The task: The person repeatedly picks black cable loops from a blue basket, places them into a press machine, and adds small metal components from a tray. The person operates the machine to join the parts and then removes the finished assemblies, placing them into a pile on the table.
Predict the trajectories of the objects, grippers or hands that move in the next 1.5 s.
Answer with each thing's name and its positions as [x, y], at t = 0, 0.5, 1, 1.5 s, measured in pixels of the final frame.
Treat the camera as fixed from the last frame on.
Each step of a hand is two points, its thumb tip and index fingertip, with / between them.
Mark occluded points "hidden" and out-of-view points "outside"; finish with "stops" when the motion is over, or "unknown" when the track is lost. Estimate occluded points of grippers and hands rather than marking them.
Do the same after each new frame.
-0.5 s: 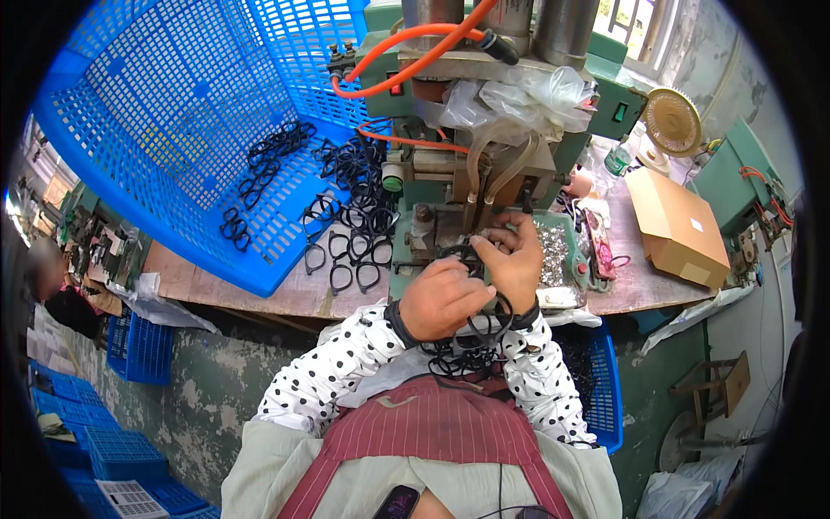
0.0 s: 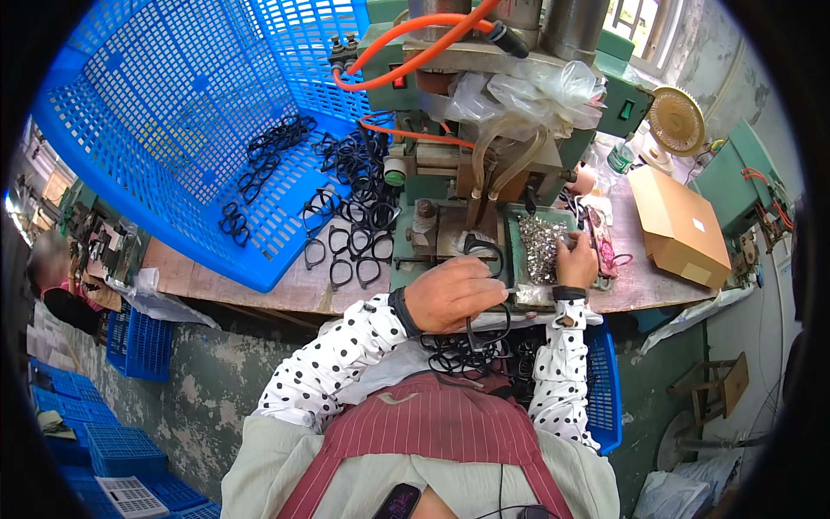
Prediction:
left hand: [474, 306]/[504, 294] [468, 310]/[488, 289] [300, 229]/[310, 233] [307, 216]/[322, 229]
right hand: [556, 241]/[570, 231] [554, 242]/[559, 243] [559, 241]/[562, 238] [545, 235]/[547, 231]

